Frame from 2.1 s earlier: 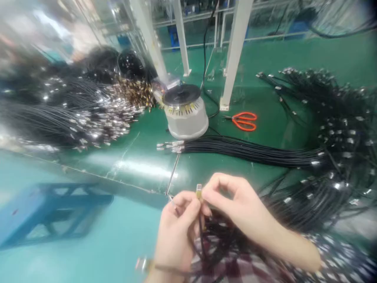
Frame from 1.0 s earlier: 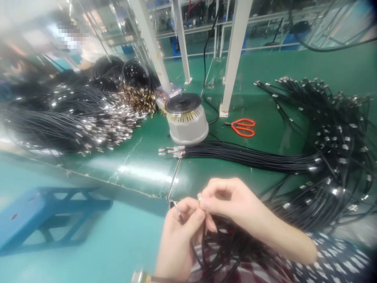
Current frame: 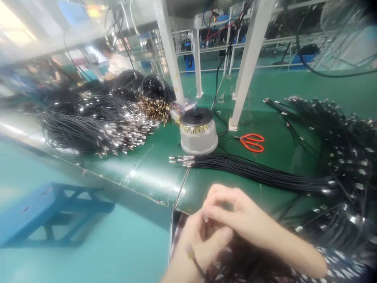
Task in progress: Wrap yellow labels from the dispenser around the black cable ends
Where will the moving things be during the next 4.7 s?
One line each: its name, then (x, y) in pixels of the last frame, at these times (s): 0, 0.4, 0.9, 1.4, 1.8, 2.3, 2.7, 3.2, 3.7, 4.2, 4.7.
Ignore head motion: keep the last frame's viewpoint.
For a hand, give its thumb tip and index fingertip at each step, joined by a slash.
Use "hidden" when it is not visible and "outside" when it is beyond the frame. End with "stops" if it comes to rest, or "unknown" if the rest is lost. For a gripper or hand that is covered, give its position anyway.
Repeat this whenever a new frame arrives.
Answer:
black cable with metal plug: (206, 232) (206, 248) (210, 242) (214, 237) (225, 241) hidden hidden hidden hidden hidden hidden
black cable with metal plug: (208, 241) (210, 231) (208, 227) (207, 224) (215, 232) (248, 249) (216, 238) (220, 251) (221, 253) stops
yellow label: (206, 224) (201, 230) (207, 224) (213, 220) (224, 222) hidden hidden hidden hidden hidden hidden
yellow label: hidden hidden (207, 126) (197, 148) (228, 200) (215, 186) (218, 212) (220, 218) stops
left hand: (232, 223)/(227, 227) (217, 216)/(215, 225) unknown
right hand: (205, 211)/(212, 223) (214, 177)/(212, 181) (207, 123)/(210, 130) (198, 147)/(203, 154) (225, 203)/(231, 210) (221, 173)/(224, 181) (219, 217)/(228, 223) (223, 218)/(229, 225) stops

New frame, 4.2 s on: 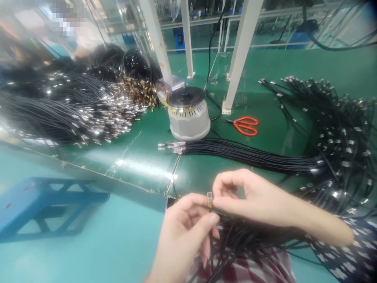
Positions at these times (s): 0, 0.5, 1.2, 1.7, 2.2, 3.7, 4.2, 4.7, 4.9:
left hand: (219, 212)/(212, 209) (221, 213)/(212, 211) (218, 213)/(205, 215) (218, 208)/(213, 216) (217, 209)/(208, 217) unknown
right hand: (214, 202)/(222, 209) (214, 203)/(222, 209) (216, 203)/(222, 212) (210, 206)/(219, 208) (208, 204)/(215, 204) unknown

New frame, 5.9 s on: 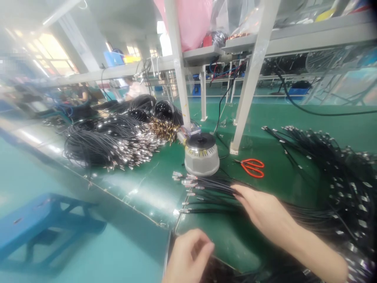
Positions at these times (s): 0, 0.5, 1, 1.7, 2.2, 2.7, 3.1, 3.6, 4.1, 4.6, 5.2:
bunch of black cables: (256, 201) (253, 223) (240, 234) (226, 281) (226, 277) (227, 274) (216, 274) (200, 270) (186, 266) (212, 271) (228, 279)
yellow label: hidden hidden hidden hidden hidden hidden hidden (201, 151) (205, 147) (203, 178) (216, 242)
left hand: (210, 242)/(210, 251) (222, 231)/(216, 205) (213, 210)/(218, 229) (216, 252)/outside (211, 247)/(208, 251) (207, 240)/(204, 247) (209, 243)/(203, 249) unknown
right hand: (242, 197)/(233, 189) (239, 221)/(241, 237) (248, 230)/(243, 239) (211, 246)/(211, 246) (201, 244)/(208, 239) (207, 236)/(212, 243) (204, 173)/(203, 177) (203, 152)/(205, 155) (199, 152)/(203, 149) (204, 187)/(207, 184) (216, 246)/(221, 249)

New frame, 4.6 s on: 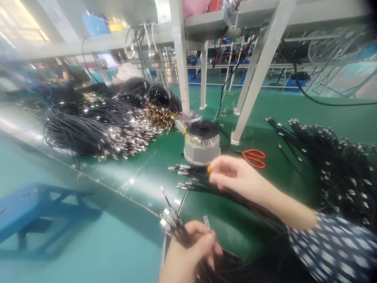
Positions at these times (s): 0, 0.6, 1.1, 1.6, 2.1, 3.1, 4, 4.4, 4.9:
bunch of black cables: (224, 269) (241, 279) (243, 281) outside (243, 278) (238, 279) stops
yellow label: (209, 169) (223, 235) (223, 236) (222, 236) (218, 231) (213, 228) stops
left hand: (218, 232)/(209, 236) (220, 240)/(216, 229) (220, 243)/(217, 231) (223, 249)/(217, 234) (217, 231)/(216, 240) (217, 236)/(205, 222) (219, 238)/(208, 223) (219, 235)/(209, 223) (222, 241)/(210, 236)
right hand: (210, 178)/(213, 175) (225, 240)/(229, 242) (226, 236)/(230, 243) (229, 235)/(236, 247) (225, 231)/(229, 243) (218, 231)/(223, 239) (218, 233)/(226, 237) (218, 229)/(224, 238) (219, 228)/(222, 238)

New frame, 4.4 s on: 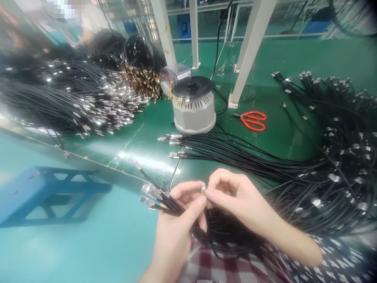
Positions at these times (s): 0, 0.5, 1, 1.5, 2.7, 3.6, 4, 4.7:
bunch of black cables: (225, 232) (225, 232) (225, 234) (225, 235) (226, 236) (220, 236) (208, 231) (210, 229)
yellow label: (204, 193) (202, 193) (204, 195) (205, 196) (205, 200) hidden hidden hidden
yellow label: hidden hidden hidden hidden hidden (209, 199) (205, 224) hidden
left hand: (207, 197)/(198, 188) (210, 202)/(198, 199) (209, 201)/(204, 209) (211, 202)/(202, 205) (197, 192)/(207, 198) (187, 187)/(197, 188) (186, 186)/(197, 190) (183, 180)/(193, 191)
right hand: (206, 193)/(212, 199) (207, 191)/(210, 199) (205, 193)/(213, 204) (207, 193)/(211, 201) (209, 185)/(199, 180) (227, 216)/(207, 216) (221, 255)/(206, 251) unknown

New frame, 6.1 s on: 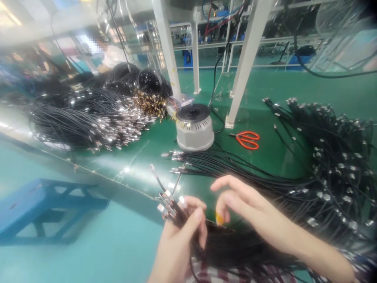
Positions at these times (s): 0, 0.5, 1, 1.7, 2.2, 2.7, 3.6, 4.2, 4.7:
bunch of black cables: (230, 248) (229, 249) (226, 247) (221, 243) (223, 245) stops
yellow label: (220, 219) (217, 223) (210, 203) (202, 181) (206, 208) (205, 207) stops
left hand: (202, 207)/(202, 210) (214, 220)/(207, 224) (206, 209)/(200, 216) (203, 211)/(201, 215) (205, 215)/(198, 201) (206, 217)/(199, 202) (206, 217)/(198, 202) (206, 217)/(199, 202) (205, 211)/(200, 205)
right hand: (222, 194)/(215, 194) (219, 201)/(214, 207) (212, 206)/(209, 205) (193, 197)/(200, 187) (207, 208)/(213, 215) (205, 209)/(213, 217) (205, 206)/(213, 217) (206, 206)/(214, 218) (204, 207)/(210, 217)

